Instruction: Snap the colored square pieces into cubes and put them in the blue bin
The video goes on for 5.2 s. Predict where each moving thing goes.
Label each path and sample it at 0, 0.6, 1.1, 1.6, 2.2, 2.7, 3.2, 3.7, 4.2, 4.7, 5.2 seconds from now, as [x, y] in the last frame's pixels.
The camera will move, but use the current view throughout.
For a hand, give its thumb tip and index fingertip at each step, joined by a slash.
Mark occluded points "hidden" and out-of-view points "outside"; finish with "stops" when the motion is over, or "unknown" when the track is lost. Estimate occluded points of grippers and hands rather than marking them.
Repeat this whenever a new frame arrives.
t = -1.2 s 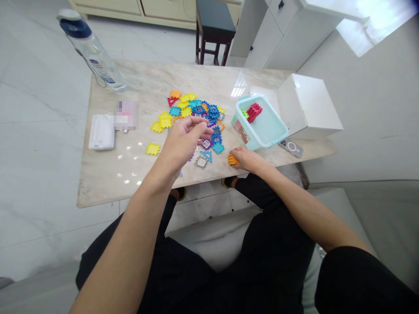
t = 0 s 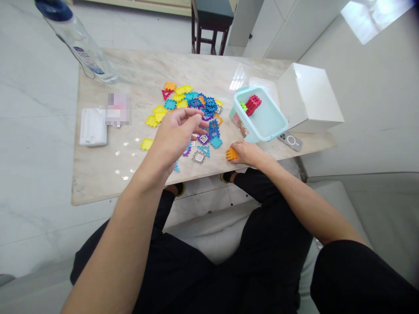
orange square piece with white center: [218, 119] hidden hidden [204, 128] [211, 104] [200, 105] [203, 103] [207, 108] [202, 124] [106, 79] [36, 56]
orange square piece: hidden hidden hidden hidden hidden hidden hidden hidden hidden [157, 130] [169, 123]
left hand: [204, 118]/[205, 118] [139, 79]/[133, 78] [130, 84]/[132, 77] [148, 88]/[148, 82] [192, 105]/[187, 100] [210, 117]/[199, 123] [211, 116]/[202, 121] [213, 115]/[204, 123] [202, 105]/[203, 122] [137, 71]/[138, 85] [93, 52]/[116, 63]
right hand: [232, 160]/[233, 153] [215, 140]/[213, 131] [217, 124]/[216, 122] [209, 133]/[208, 124] [215, 121]/[216, 98] [204, 122]/[203, 110] [206, 118]/[207, 120] [209, 118]/[211, 121] [209, 130]/[205, 125] [198, 132]/[193, 131] [183, 135]/[183, 133]

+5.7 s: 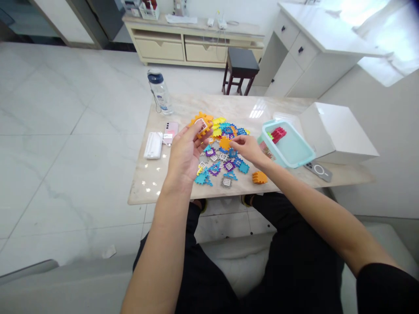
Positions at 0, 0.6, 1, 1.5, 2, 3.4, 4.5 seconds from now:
orange square piece with white center: [202, 124] [241, 141] [251, 154] [248, 157] hidden hidden hidden
orange square piece: [225, 143] [298, 141] [292, 146] [274, 149] [278, 151] [272, 172] hidden
left hand: [206, 117]/[204, 123] [247, 141]/[238, 135] [249, 151]/[252, 145] [251, 151]/[252, 147] [258, 154]/[254, 148] [242, 153]/[241, 148] [241, 152]/[241, 147]
right hand: [228, 144]/[230, 146] [273, 146]/[273, 149] [269, 150]/[267, 153] [259, 153]/[257, 159] [256, 159]/[259, 144] [265, 180]/[264, 171] [258, 179]/[257, 174]

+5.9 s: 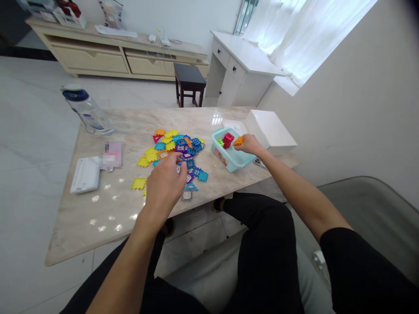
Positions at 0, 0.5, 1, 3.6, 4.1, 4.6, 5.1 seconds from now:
stack of orange square pieces: [239, 141] [231, 150] [232, 148] [233, 143] [233, 147] stops
left hand: [182, 163]/[181, 156] [199, 166]/[199, 161] [192, 164]/[190, 161] [197, 165]/[193, 160] [199, 166]/[194, 161] [206, 164]/[202, 164] [208, 220]/[204, 211]
right hand: [236, 149]/[241, 145] [227, 155]/[233, 152] [233, 152]/[235, 152] [227, 159]/[223, 153] [226, 158]/[223, 154] [249, 156]/[242, 155] [240, 202]/[236, 202]

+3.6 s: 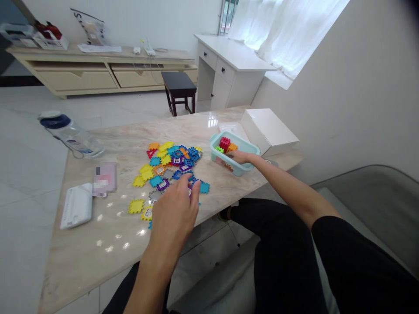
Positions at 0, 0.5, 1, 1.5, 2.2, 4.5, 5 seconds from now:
teal square piece: [204, 188] [204, 188] [204, 188] [204, 188] [204, 188] [216, 184] [216, 191]
left hand: [195, 184]/[191, 177] [198, 184]/[193, 177] [205, 181]/[201, 180] [215, 247]/[210, 235] outside/[196, 304] [182, 190]/[183, 188] [159, 216]/[154, 211]
right hand: [228, 166]/[223, 160] [227, 165]/[223, 161] [251, 163]/[243, 161] [248, 216]/[244, 215] [254, 229]/[246, 225] [215, 188]/[212, 181] [220, 195]/[211, 184]

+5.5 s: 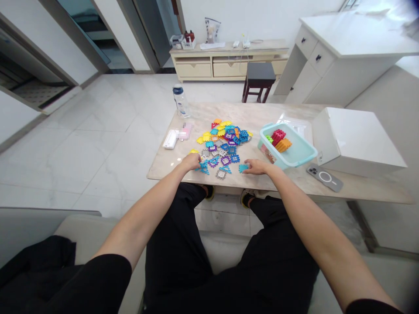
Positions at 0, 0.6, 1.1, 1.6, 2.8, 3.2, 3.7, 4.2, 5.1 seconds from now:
teal square piece: [201, 163] [201, 161] [222, 153] [245, 157] [243, 167] stops
left hand: [203, 170]/[201, 165] [202, 169]/[199, 162] [221, 156]/[220, 151] [222, 153]/[220, 151] [211, 156]/[210, 154] [204, 157]/[203, 152] [208, 160]/[207, 158] [213, 160]/[210, 158] [206, 159]/[205, 155]

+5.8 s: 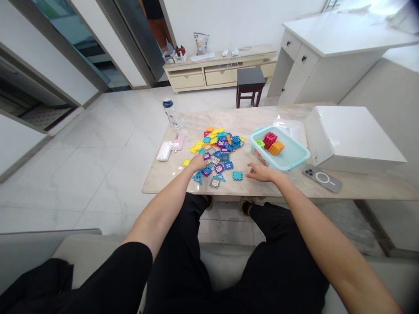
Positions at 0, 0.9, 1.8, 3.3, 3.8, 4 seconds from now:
left hand: [210, 162]/[206, 160] [209, 165]/[208, 160] [209, 155]/[211, 151] [210, 171]/[213, 171] [209, 171]/[212, 171] [207, 170]/[210, 170]
right hand: [246, 175]/[246, 167] [243, 176]/[241, 170] [233, 167]/[232, 157] [239, 180]/[240, 172] stops

